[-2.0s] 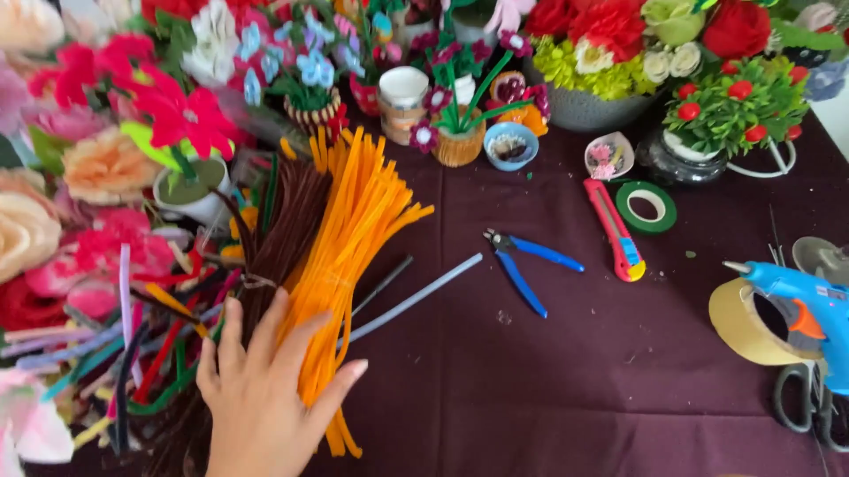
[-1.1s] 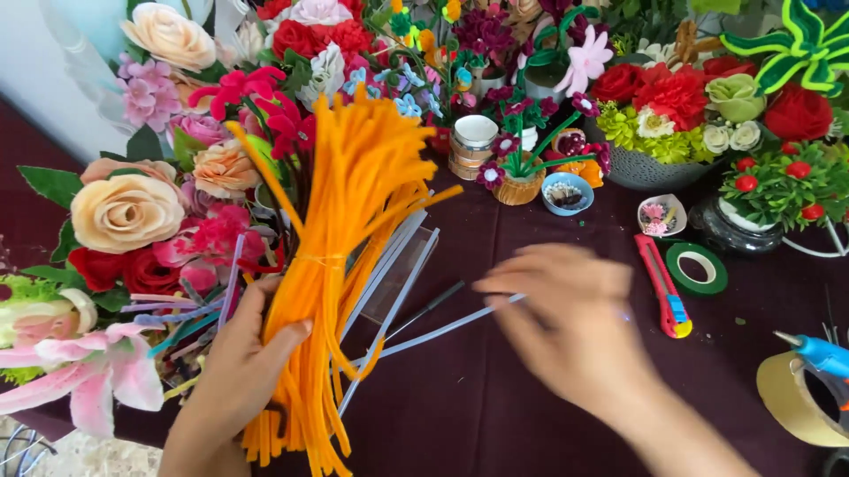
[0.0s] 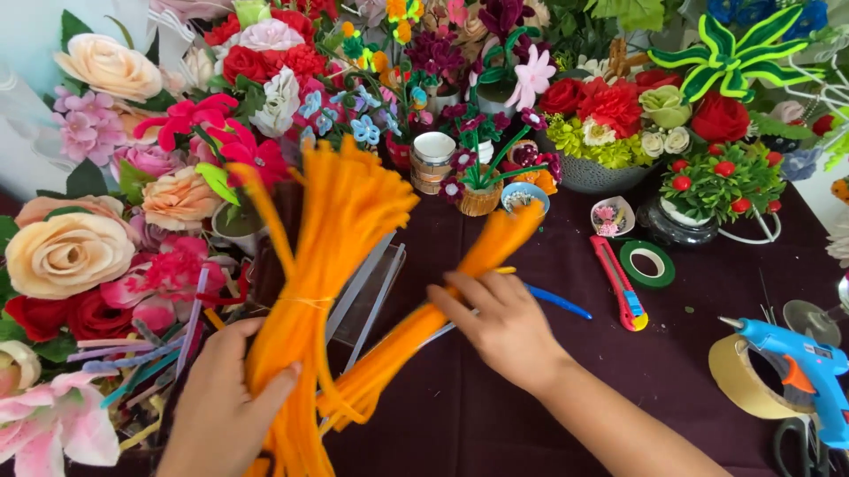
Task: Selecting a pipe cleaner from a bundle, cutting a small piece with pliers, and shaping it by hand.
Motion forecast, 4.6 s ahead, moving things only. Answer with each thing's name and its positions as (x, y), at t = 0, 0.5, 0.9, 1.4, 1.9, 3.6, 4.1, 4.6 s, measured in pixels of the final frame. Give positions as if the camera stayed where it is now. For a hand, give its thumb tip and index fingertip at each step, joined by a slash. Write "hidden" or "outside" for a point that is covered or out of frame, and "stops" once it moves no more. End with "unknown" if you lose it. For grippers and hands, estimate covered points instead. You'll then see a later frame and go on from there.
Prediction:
large bundle of orange pipe cleaners: (305, 301) (384, 330) stops
small bundle of orange pipe cleaners: (444, 305) (522, 312) (535, 322) (466, 300) (465, 303) (494, 327) (494, 325) (488, 329)
bundle of brown pipe cleaners: (265, 285) (303, 310) stops
thin rubber band: hidden hidden hidden (465, 293) (466, 300) (493, 325) stops
left hand: (291, 363)/(270, 329) (366, 377)/(338, 325) (524, 384)/(514, 350) (458, 322)/(476, 317) (461, 331)/(479, 332) unknown
right hand: (459, 299)/(435, 286) (538, 309)/(513, 294) (544, 317)/(517, 305) (534, 307)/(542, 277) (602, 223)/(607, 213) (487, 391)/(465, 364) (491, 383)/(469, 361) (510, 357)/(498, 362)

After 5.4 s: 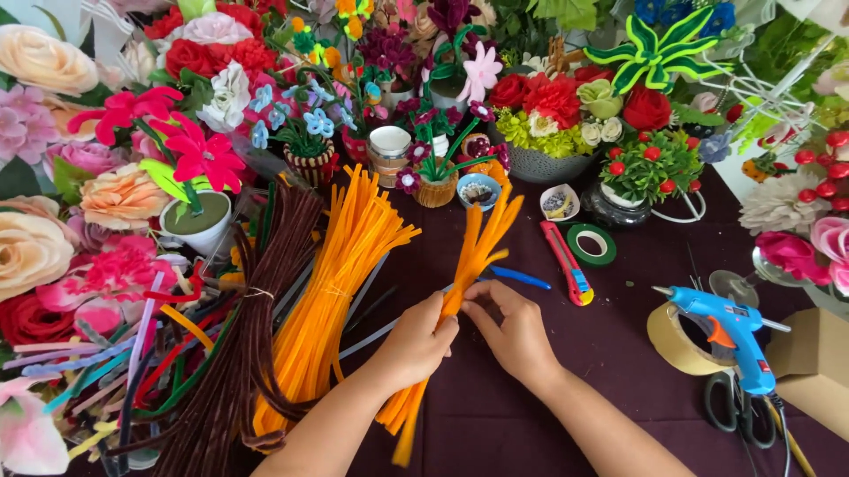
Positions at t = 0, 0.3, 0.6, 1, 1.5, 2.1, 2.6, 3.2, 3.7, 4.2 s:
left hand: (452, 319)/(452, 323) (461, 304)/(472, 322) (465, 304)/(465, 331) (466, 310)/(468, 335) (463, 314)/(460, 295) (461, 314)/(457, 293) (466, 321)/(463, 314) (449, 317)/(461, 290) (439, 319)/(463, 299) (457, 305)/(461, 310)
right hand: (463, 304)/(463, 298) (474, 294)/(476, 288) (473, 295)/(472, 291) (481, 303)/(478, 304) (470, 303)/(470, 297) (475, 301)/(475, 301) (478, 301)/(482, 305) (509, 283)/(503, 286) (590, 239)/(579, 242) (594, 242)/(591, 267)

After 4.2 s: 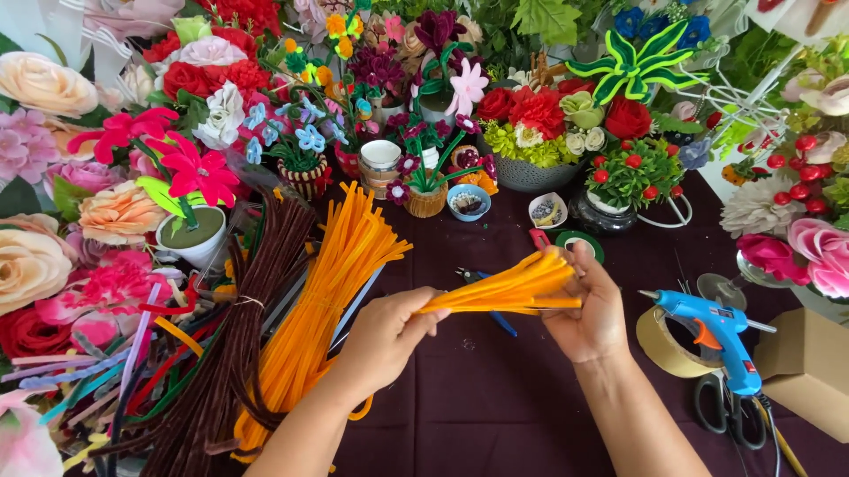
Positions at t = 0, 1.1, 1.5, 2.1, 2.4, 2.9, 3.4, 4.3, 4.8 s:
large bundle of orange pipe cleaners: (320, 301) (320, 301) (320, 301) (320, 301) (320, 301) (302, 304) (290, 272) (163, 280) (156, 278)
small bundle of orange pipe cleaners: (435, 306) (442, 313) (413, 302) (379, 295) (391, 309) (420, 320) (419, 305) (425, 313) (423, 307)
bundle of brown pipe cleaners: (248, 302) (248, 302) (248, 302) (248, 302) (248, 302) (248, 302) (218, 301) (173, 416) (158, 424)
left hand: (445, 311)/(450, 316) (440, 305)/(461, 285) (436, 311)/(452, 306) (398, 272)/(383, 271) (410, 285)/(389, 291) (403, 301)/(384, 282) (417, 303)/(404, 304) (443, 314)/(420, 302) (429, 303)/(414, 307)
right hand: (579, 247)/(577, 272) (516, 284)/(509, 287) (559, 252)/(556, 248) (489, 291)/(488, 268) (453, 301)/(450, 284) (305, 308)/(284, 305) (321, 291)/(274, 281) (211, 281)/(140, 265) (208, 305)/(132, 266)

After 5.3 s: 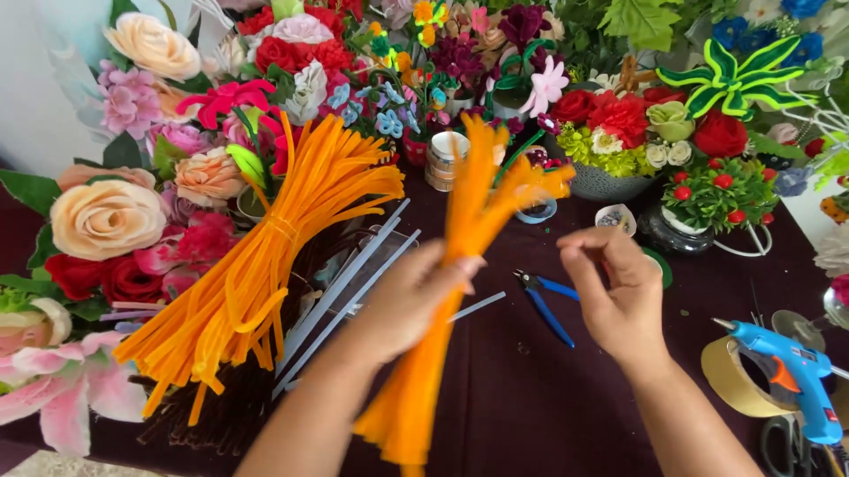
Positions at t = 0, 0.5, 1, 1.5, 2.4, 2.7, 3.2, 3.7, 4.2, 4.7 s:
small bundle of orange pipe cleaners: (448, 285) (344, 231) (300, 220) (302, 221) (294, 220) (293, 221) (325, 228) (417, 289) (419, 307) (419, 307)
bunch of translucent glue sticks: (342, 291) (342, 291) (342, 291) (342, 291) (347, 295) (348, 300) (564, 236) (525, 214) (541, 212) (507, 209)
left hand: (467, 256)/(471, 261) (355, 195)/(368, 198) (303, 181)/(325, 174) (306, 179)/(328, 171) (304, 173)/(327, 170) (300, 173)/(323, 167) (335, 184)/(353, 190) (437, 272)/(418, 274) (473, 282)/(442, 244) (538, 237)/(545, 244)
right hand: (564, 250)/(557, 245) (450, 313)/(452, 314) (397, 325)/(394, 324) (378, 337)/(368, 338) (352, 279)/(349, 279) (362, 271)/(359, 270) (509, 229)/(494, 231) (501, 248)/(497, 241) (500, 255)/(490, 253) (484, 284)/(481, 306)

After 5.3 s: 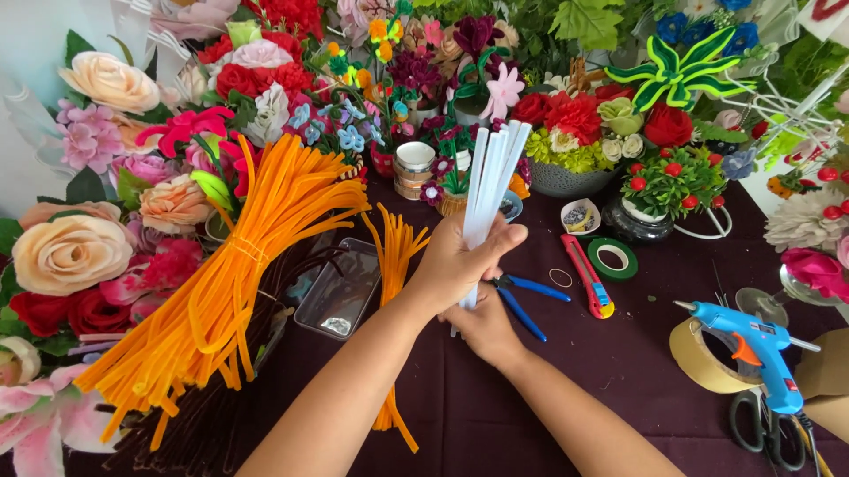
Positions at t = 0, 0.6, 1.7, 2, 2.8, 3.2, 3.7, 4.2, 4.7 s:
small bundle of orange pipe cleaners: (390, 305) (390, 305) (390, 305) (390, 305) (382, 313) (380, 306) (318, 282) (368, 292) (403, 301)
bunch of translucent glue sticks: (482, 219) (500, 226) (323, 287) (323, 292) (316, 310) stops
single orange pipe cleaner: hidden hidden hidden hidden (411, 316) (407, 290) (423, 238) (446, 256) (480, 266)
black pen: (362, 342) (362, 342) (362, 342) (362, 342) hidden hidden (393, 269) hidden hidden
left hand: (522, 231)/(505, 246) (510, 229)/(492, 269) (347, 275)/(329, 255) (346, 279)/(329, 257) (392, 272)/(391, 277) (391, 308)/(388, 283) (340, 280)/(344, 258) (379, 292)/(387, 274) (485, 267)/(483, 245)
right hand: (429, 302)/(443, 318) (426, 320)/(436, 330) (420, 346)/(413, 329) (419, 340)/(414, 329) (426, 327)/(414, 322) (412, 300)/(404, 286) (431, 256)/(419, 249) (457, 256)/(444, 263) (491, 289)/(479, 285)

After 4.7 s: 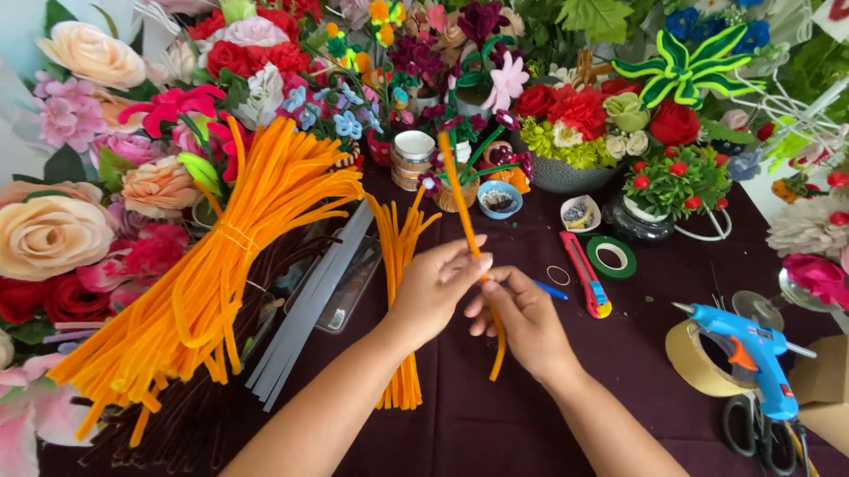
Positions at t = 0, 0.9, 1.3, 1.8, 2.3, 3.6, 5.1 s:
single orange pipe cleaner: (478, 262) (447, 275) (451, 263) (440, 263) (436, 263) (467, 281) (462, 323)
left hand: (484, 263)/(481, 240) (448, 263)/(457, 243) (445, 264)/(462, 250) (445, 265)/(458, 254) (436, 260)/(450, 248) (471, 287)/(472, 275) (481, 315)/(492, 314)
right hand: (489, 286)/(477, 282) (455, 320)/(447, 322) (459, 302)/(454, 307) (453, 308)/(449, 310) (457, 308)/(454, 304) (472, 297)/(471, 280) (479, 315)/(472, 307)

